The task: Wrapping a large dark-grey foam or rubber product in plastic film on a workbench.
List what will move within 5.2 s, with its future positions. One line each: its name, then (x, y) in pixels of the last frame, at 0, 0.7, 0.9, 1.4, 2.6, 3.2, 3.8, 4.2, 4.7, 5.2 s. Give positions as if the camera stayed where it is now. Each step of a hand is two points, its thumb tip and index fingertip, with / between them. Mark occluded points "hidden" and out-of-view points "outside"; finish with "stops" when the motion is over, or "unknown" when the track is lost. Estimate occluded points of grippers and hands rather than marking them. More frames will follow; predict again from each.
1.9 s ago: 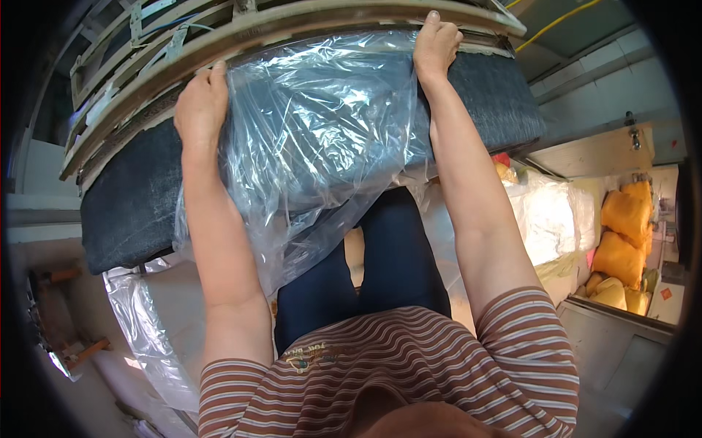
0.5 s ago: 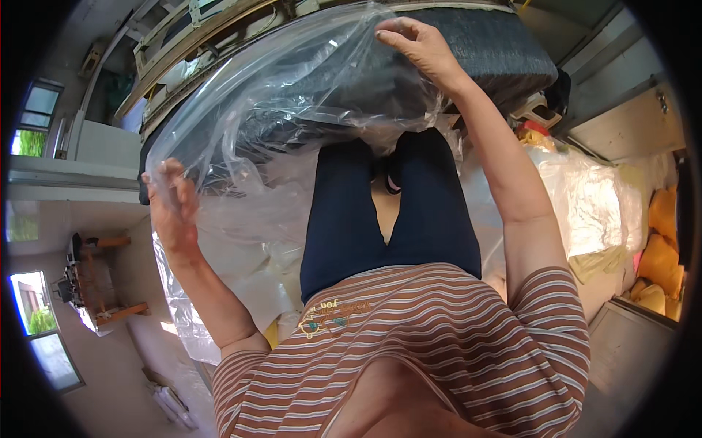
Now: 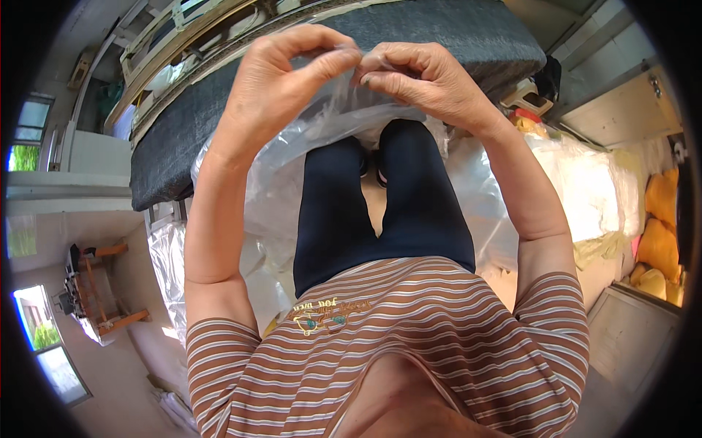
large clear plastic film sheet: (318, 126) (403, 100) (398, 85) (377, 107) (409, 89) (412, 92) (432, 102) (323, 140) (264, 172) (214, 165)
left hand: (338, 64)/(342, 39) (141, 94)/(141, 95) (155, 129)/(151, 131) (140, 135)/(136, 138) (315, 37)/(320, 22) (320, 33)/(326, 18) (520, 158)/(506, 147) (118, 150)/(127, 147) (155, 188)/(165, 185) (146, 208)/(158, 203)
right hand: (377, 81)/(362, 81) (609, 108)/(607, 98) (580, 2)/(590, 1) (502, 21)/(514, 13) (518, 176)/(514, 177) (561, 182)/(557, 178) (525, 162)/(512, 158) (478, 234)/(482, 230) (256, 137)/(248, 115) (195, 48)/(183, 49)

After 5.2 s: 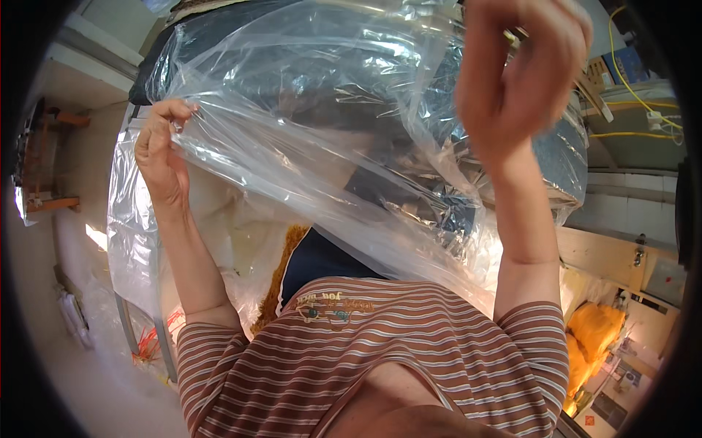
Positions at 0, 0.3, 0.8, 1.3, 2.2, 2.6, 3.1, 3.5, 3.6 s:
large clear plastic film sheet: (340, 142) (334, 149) (355, 147) (350, 133) (317, 118) (316, 126) (400, 157) (466, 163) (453, 151)
left hand: (161, 117)/(182, 117) (210, 169)/(209, 179) (339, 65)/(337, 59) (346, 32)/(326, 26) (182, 34)/(176, 36) (187, 36)/(182, 38) (175, 32)/(169, 29) (163, 37)/(157, 38) (140, 52)/(134, 53)
right hand: outside (382, 120)/(374, 81) (382, 113)/(406, 55) (381, 112)/(409, 56) (439, 112)/(434, 123) (436, 110)/(441, 115) (489, 279)/(491, 276) (623, 183)/(628, 185) (604, 157)/(608, 157)

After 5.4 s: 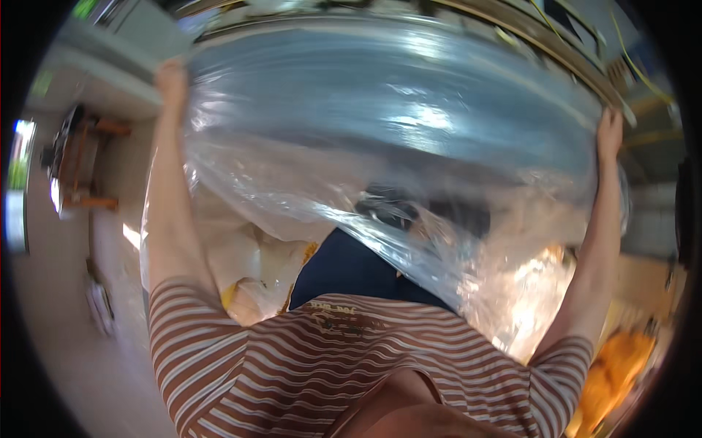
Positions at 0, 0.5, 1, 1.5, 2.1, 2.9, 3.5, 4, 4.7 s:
large clear plastic film sheet: (389, 153) (409, 150) (392, 142) (433, 155) (476, 201) (490, 204) (498, 198) (481, 210) (452, 177)
left hand: (175, 66)/(174, 63) (238, 27)/(233, 31) (210, 39)/(216, 39) (171, 59)/(171, 61) (409, 75)/(402, 72) (368, 68)/(360, 72) (349, 75)/(342, 78) (217, 115)/(214, 113) (191, 88)/(196, 80)
right hand: (606, 108)/(609, 105) (603, 126)/(605, 130) (607, 131)/(607, 141) (593, 156)/(597, 158) (601, 205)/(615, 196) (558, 227)/(561, 211) (619, 182)/(627, 181) (582, 175)/(585, 164) (607, 110)/(603, 114)

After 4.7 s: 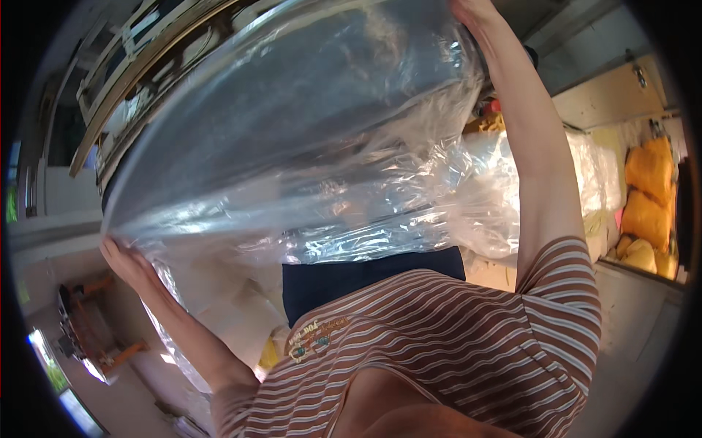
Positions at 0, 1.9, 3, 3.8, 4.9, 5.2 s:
large clear plastic film sheet: (318, 148) (315, 161) (293, 172) (263, 219) (341, 208) (345, 230)
left hand: (105, 238)/(105, 228) (231, 84)/(226, 80) (219, 246)/(212, 238) (209, 326)/(211, 305) (434, 301)/(443, 278) (346, 308)/(337, 289)
right hand: outside (520, 29)/(522, 17) (391, 36)/(376, 19) (296, 145)/(296, 142) (361, 252)/(345, 224) (357, 262)/(356, 255)

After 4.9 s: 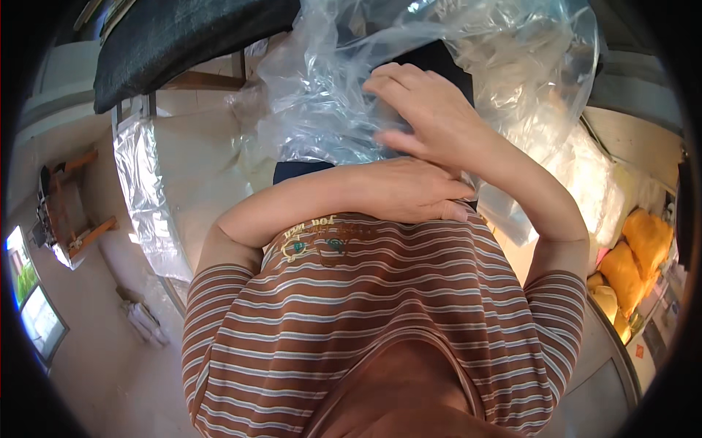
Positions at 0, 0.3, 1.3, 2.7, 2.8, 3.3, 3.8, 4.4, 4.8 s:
large clear plastic film sheet: (384, 71) (391, 85) (359, 65) (387, 28) (361, 33) (324, 33) (320, 35) (313, 34) (311, 24)
left hand: (457, 212)/(469, 192) (365, 180)/(363, 149) (56, 193)/(57, 170) (100, 69)/(100, 71) (116, 43)/(115, 46) (110, 39)/(112, 40) (109, 36)/(113, 37) (108, 42)/(110, 46) (110, 36)/(109, 42)
right hand: (390, 129)/(381, 91) (389, 132)/(388, 125) (465, 154)/(479, 135) (581, 5)/(580, 3) (596, 18)/(597, 25) (272, 50)/(259, 51) (230, 151)/(227, 152) (182, 100)/(191, 104) (181, 89)/(189, 87)

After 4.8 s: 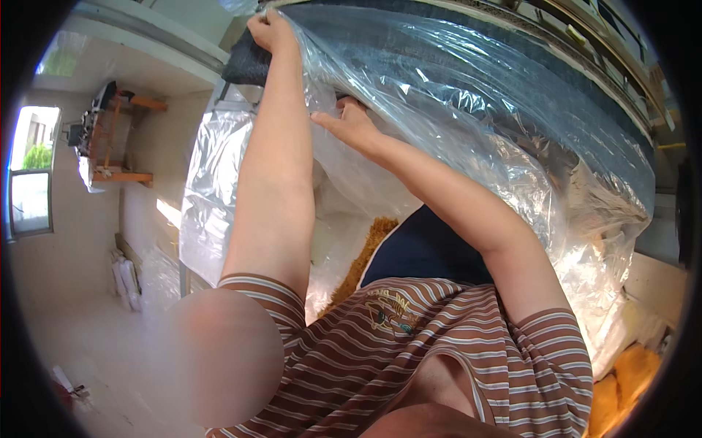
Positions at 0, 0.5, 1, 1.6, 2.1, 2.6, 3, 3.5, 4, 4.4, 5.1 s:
large clear plastic film sheet: (461, 126) (437, 117) (467, 143) (541, 217) (550, 212) (514, 175) (511, 172) (483, 195) (469, 198) (459, 212) (521, 201)
left hand: (266, 11)/(261, 18) (273, 14)/(269, 16) (268, 12)/(264, 14) (259, 16)/(252, 21) (240, 25)/(233, 31) (219, 48)/(211, 51) (218, 48)/(210, 52) (140, 53)/(142, 60) (81, 156)/(87, 150) (122, 242)/(130, 239) (150, 144)/(156, 140)
right hand: (325, 119)/(330, 121) (534, 67)/(520, 59) (423, 202)/(428, 186) (653, 346)/(654, 340) unknown

